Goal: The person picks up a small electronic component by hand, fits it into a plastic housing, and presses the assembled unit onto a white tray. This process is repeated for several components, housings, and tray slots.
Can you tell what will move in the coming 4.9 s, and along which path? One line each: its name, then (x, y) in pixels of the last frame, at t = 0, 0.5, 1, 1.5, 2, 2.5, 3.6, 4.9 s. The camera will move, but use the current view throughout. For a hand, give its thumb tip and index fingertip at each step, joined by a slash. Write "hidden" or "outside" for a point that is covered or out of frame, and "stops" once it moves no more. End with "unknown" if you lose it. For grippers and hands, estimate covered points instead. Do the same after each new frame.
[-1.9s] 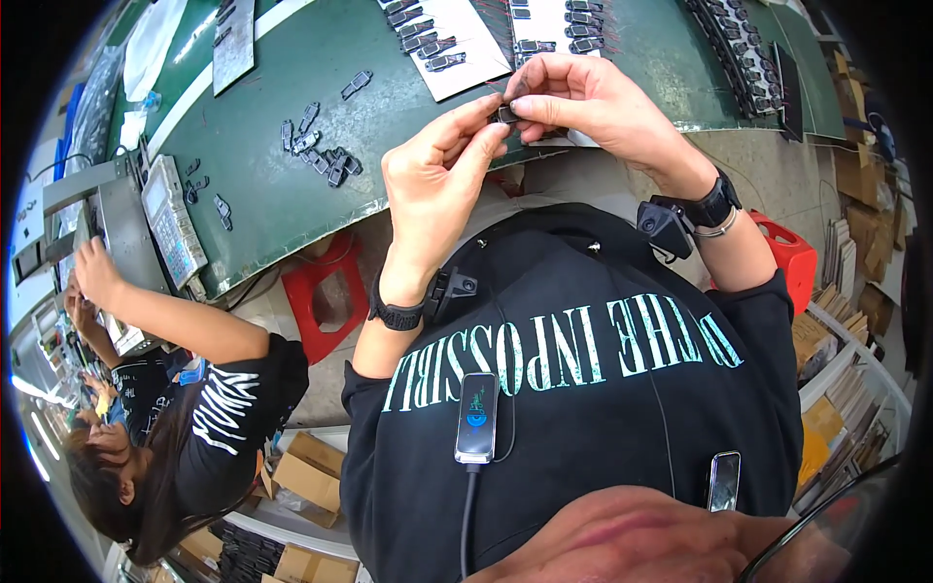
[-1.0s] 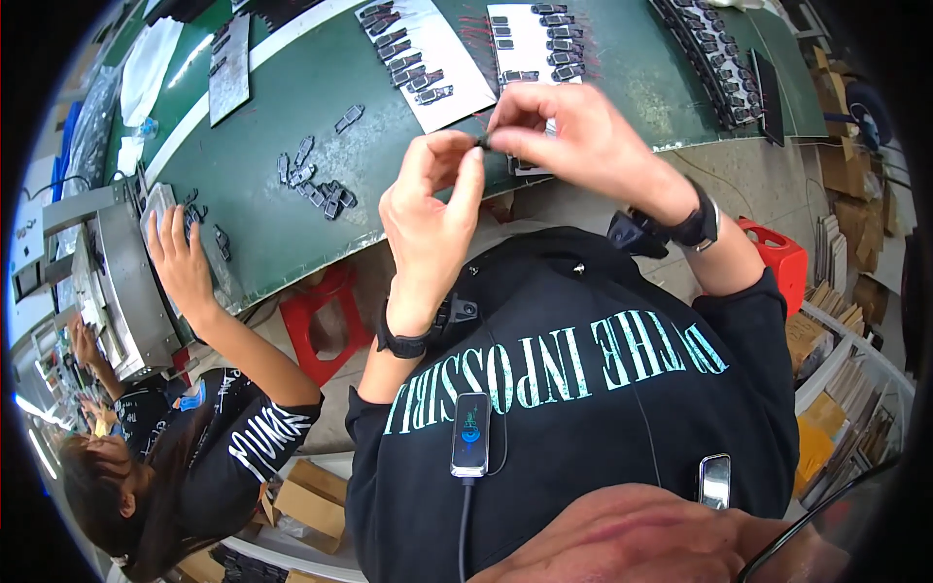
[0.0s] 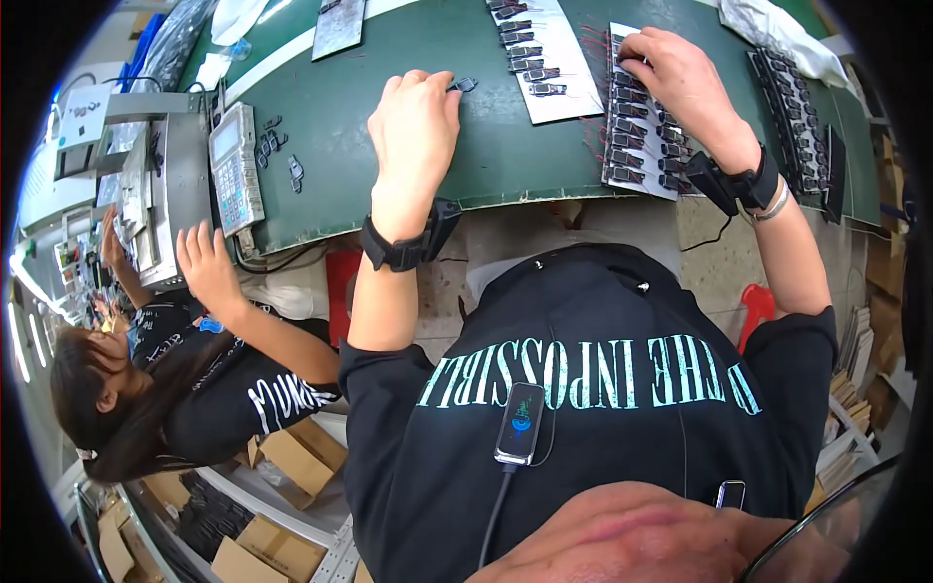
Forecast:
black plastic housing: (462, 85) (482, 96) (505, 109) (531, 126) (619, 127) (625, 136) (629, 54) (629, 54)
small black component with red wires: hidden hidden hidden hidden (630, 120) (630, 133) (623, 53) (623, 53)
left hand: (447, 91)/(445, 87) (438, 113)/(446, 106) (470, 142)/(469, 127) (507, 131)/(508, 113) (612, 139)/(617, 113) (617, 142)/(625, 116) (576, 146)/(573, 113) (403, 188)/(394, 177)
right hand: (630, 61)/(626, 48) (640, 96)/(636, 78) (661, 99)/(657, 81) (665, 65)/(652, 48) (643, 138)/(636, 123) (645, 134)/(639, 126) (667, 48)/(664, 35) (626, 37)/(614, 26)

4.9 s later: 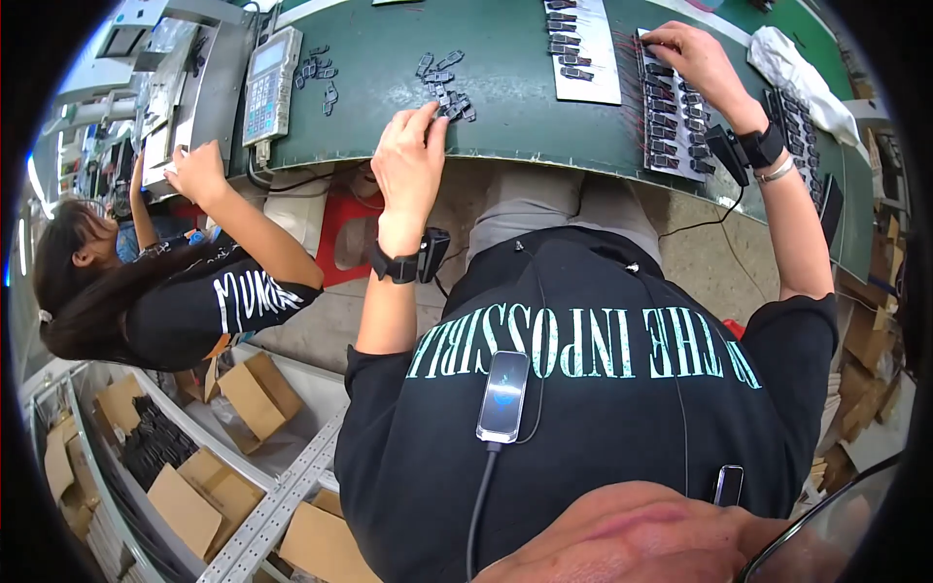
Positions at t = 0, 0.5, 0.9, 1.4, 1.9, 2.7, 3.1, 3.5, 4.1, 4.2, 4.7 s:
black plastic housing: hidden (525, 59) (570, 56) (593, 89) (605, 73) (622, 49) (622, 60) (628, 60) (656, 33) (652, 43) (652, 41)
small black component with red wires: hidden hidden hidden (701, 56) (708, 82) (622, 53) (620, 63) (627, 64) (653, 35) (648, 44) (647, 43)
left hand: (445, 123)/(440, 112) (513, 67)/(511, 56) (558, 59)/(565, 54) (557, 73)/(563, 65) (597, 118)/(599, 111) (612, 42)/(617, 38) (613, 51)/(618, 48) (619, 53)/(625, 50) (605, 52)/(603, 40) (581, 45)/(581, 33) (500, 43)/(502, 35)
right hand: (657, 48)/(650, 38) (656, 43)/(653, 32) (652, 40)/(646, 28) (702, 52)/(696, 42) (713, 81)/(703, 69) (640, 53)/(635, 47) (635, 59)/(632, 57) (637, 61)/(636, 55) (667, 39)/(667, 38) (664, 42)/(665, 39) (653, 46)/(653, 39)

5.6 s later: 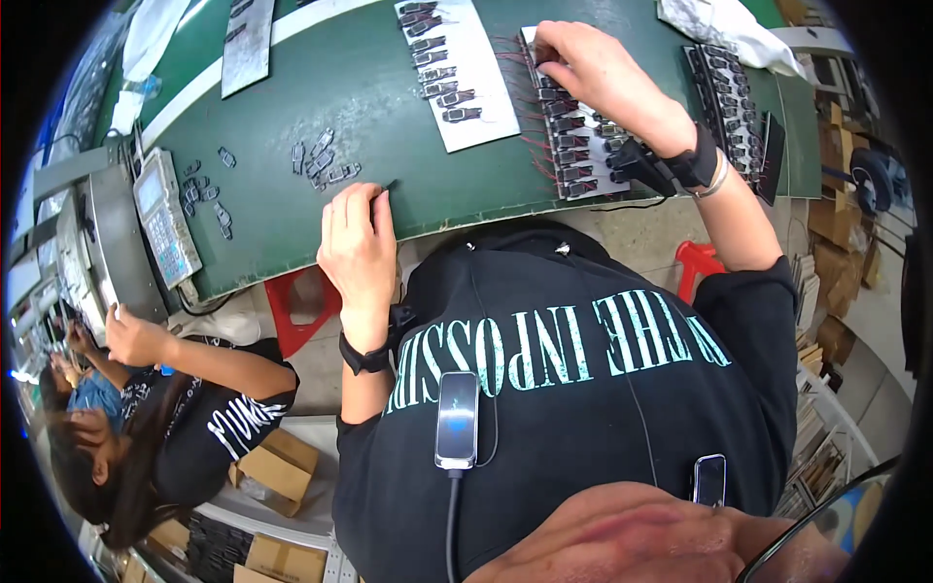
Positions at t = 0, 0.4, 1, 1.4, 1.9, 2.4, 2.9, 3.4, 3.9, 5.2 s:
black plastic housing: (388, 187) (472, 113) (509, 105) (514, 112) (478, 167) (495, 164) (491, 140) stops
small black component with red wires: (554, 66) (560, 71) (518, 99) (519, 110) (481, 166) (507, 156) (492, 141) stops
left hand: (384, 193)/(374, 187) (457, 127)/(453, 99) (509, 117)/(509, 85) (498, 118)/(508, 99) (462, 166)/(464, 149) (475, 181)/(470, 163) (476, 149)/(479, 133) stops
right hand: (547, 64)/(545, 45) (576, 66)/(565, 58) (534, 98)/(521, 85) (533, 113)/(528, 101) (499, 161)/(489, 148) (516, 160)/(509, 148) (504, 144)/(499, 133) (503, 139)/(499, 132) (500, 145)/(503, 139) (501, 137)/(499, 134)

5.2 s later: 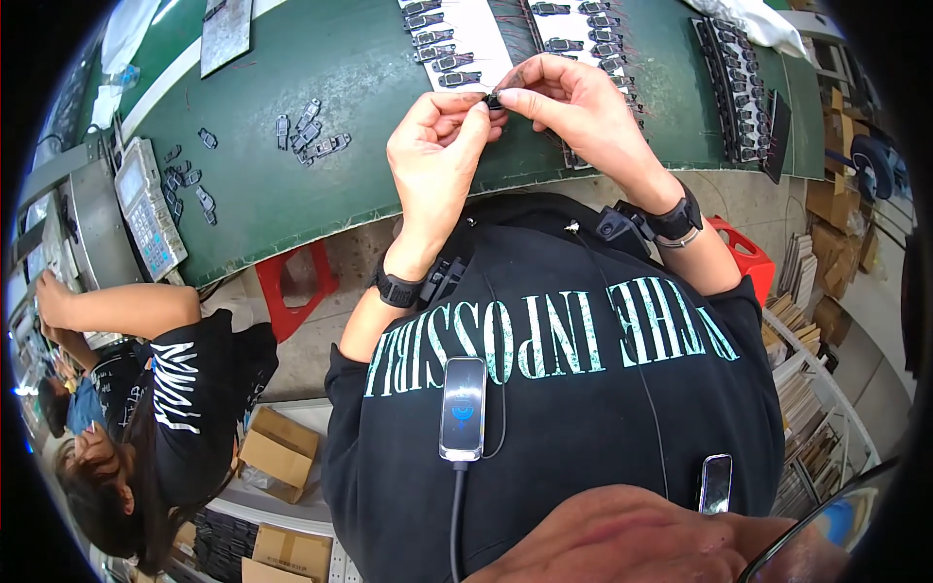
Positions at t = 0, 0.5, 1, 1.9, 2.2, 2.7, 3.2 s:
right hand: (507, 98)/(504, 96) (505, 101)/(505, 98) (506, 103)/(509, 97) (518, 111)/(513, 97) (516, 105)/(510, 88) (510, 98)/(502, 82) (520, 94)/(506, 66)

